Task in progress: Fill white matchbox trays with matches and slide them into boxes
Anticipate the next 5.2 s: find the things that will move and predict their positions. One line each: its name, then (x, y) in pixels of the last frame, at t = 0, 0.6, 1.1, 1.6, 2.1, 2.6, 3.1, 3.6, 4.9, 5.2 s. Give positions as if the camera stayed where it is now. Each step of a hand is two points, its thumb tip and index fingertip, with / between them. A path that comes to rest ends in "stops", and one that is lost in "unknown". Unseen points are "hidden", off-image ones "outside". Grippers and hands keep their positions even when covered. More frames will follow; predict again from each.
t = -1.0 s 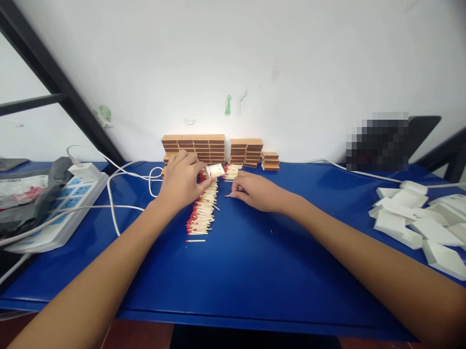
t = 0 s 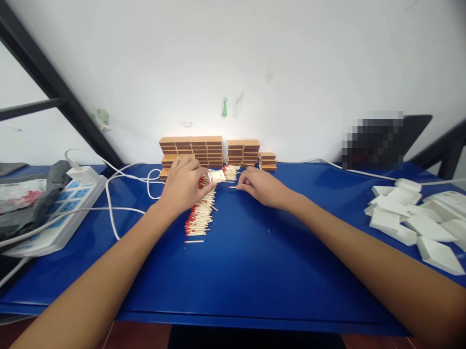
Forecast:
matchbox with white tray: (216, 176) (222, 179) (215, 173) (216, 175) (219, 179) (216, 175) (213, 173) (213, 173) (222, 184) (218, 176)
red-tipped match: (234, 187) (242, 182) (239, 185) (228, 183) (230, 177) hidden hidden hidden hidden hidden
left hand: (213, 183)/(209, 175) (220, 186)/(215, 177) (213, 180)/(208, 174) (214, 181)/(208, 174) (218, 186)/(212, 177) (213, 182)/(207, 173) (211, 179)/(205, 172) (212, 179)/(205, 173) (221, 189)/(216, 183) (215, 182)/(210, 175)
right hand: (238, 185)/(241, 188) (239, 174)/(240, 177) (243, 182)/(243, 186) (234, 182)/(234, 184) (237, 175)/(237, 178) (234, 178)/(234, 179) (234, 181)/(233, 183) (233, 181)/(234, 184) (232, 177)/(231, 180) (236, 173)/(234, 174)

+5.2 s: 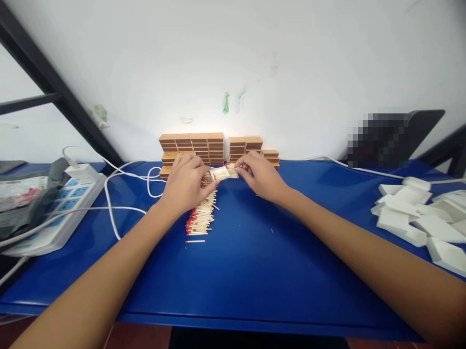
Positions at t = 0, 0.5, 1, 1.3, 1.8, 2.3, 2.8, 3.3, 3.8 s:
matchbox with white tray: (219, 174) (215, 170) (215, 172) (216, 172) (216, 175) (224, 183) (214, 171) stops
left hand: (217, 180)/(212, 174) (214, 176)/(206, 172) (214, 179)/(207, 173) (214, 179)/(207, 172) (215, 181)/(208, 173) (225, 189)/(219, 183) (213, 177)/(206, 171) stops
right hand: (237, 171)/(236, 173) (237, 179)/(237, 181) (243, 181)/(243, 185) (238, 181)/(239, 184) (239, 181)/(240, 185) (234, 177)/(234, 178) (236, 177)/(234, 178) (238, 180)/(239, 183) (237, 184)/(238, 186)

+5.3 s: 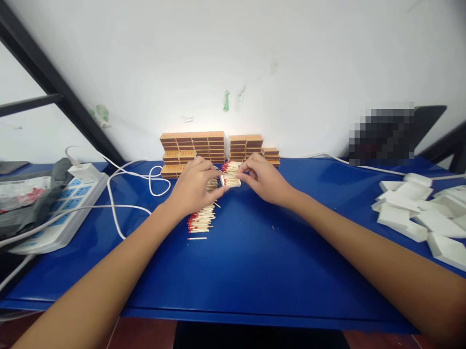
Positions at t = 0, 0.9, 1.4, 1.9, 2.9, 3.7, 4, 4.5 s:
matchbox with white tray: (228, 180) (218, 170) (218, 173) (226, 177) (214, 166) (215, 167) stops
red-tipped match: hidden hidden hidden hidden (227, 178) (232, 182) (229, 184) (237, 175)
left hand: (229, 188)/(224, 179) (216, 176)/(209, 170) (217, 179)/(212, 172) (224, 183)/(220, 174) (213, 172)/(206, 168) (214, 173)/(207, 168) (215, 174)/(207, 169) (215, 177)/(208, 170)
right hand: (237, 176)/(239, 178) (238, 177)/(239, 178) (240, 169)/(242, 171) (235, 168)/(237, 172) (232, 178)/(233, 182) (234, 182)/(238, 185) (230, 183)/(235, 183) (240, 174)/(241, 178)

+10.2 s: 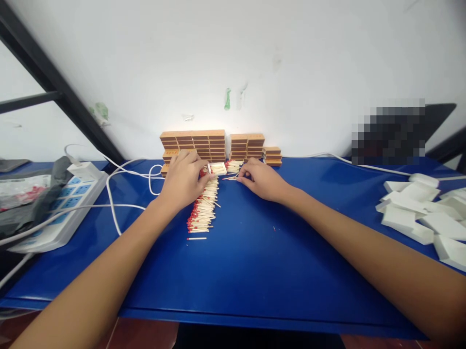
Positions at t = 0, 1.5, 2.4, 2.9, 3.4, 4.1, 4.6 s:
matchbox with white tray: (217, 169) (226, 174) (217, 170) (219, 173) (230, 181) (217, 168) (217, 171)
red-tipped match: (231, 178) (233, 190) (231, 188) (232, 181) (232, 176) hidden hidden
left hand: (213, 174)/(209, 168) (223, 179)/(218, 171) (214, 175)/(209, 169) (216, 179)/(212, 170) (228, 186)/(223, 177) (214, 174)/(209, 170) (215, 177)/(210, 170)
right hand: (239, 178)/(241, 180) (234, 169)/(234, 172) (235, 190)/(240, 189) (235, 181)/(240, 184) (233, 176)/(237, 178) (237, 175)/(236, 175) (239, 171)/(241, 174)

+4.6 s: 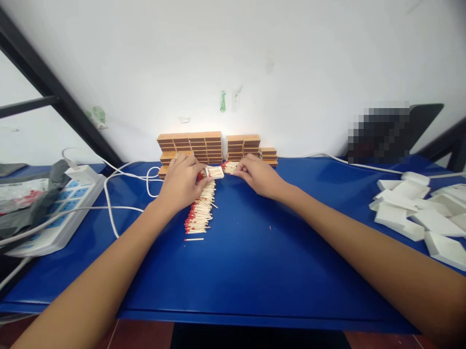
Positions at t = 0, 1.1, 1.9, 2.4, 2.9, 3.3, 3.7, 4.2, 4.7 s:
matchbox with white tray: (214, 173) (214, 169) (223, 179) (215, 170) (214, 170) (214, 170) (214, 171) stops
left hand: (211, 178)/(207, 172) (210, 175)/(204, 171) (220, 184)/(217, 175) (212, 176)/(207, 172) (211, 175)/(205, 171) (210, 176)/(205, 173) (212, 176)/(206, 174) stops
right hand: (235, 173)/(238, 175) (234, 176)/(234, 178) (234, 172)/(233, 175) (237, 169)/(232, 170) (234, 175)/(229, 174) (234, 177)/(235, 179) (235, 179)/(237, 179) (235, 178)/(237, 181) (237, 181)/(240, 184)

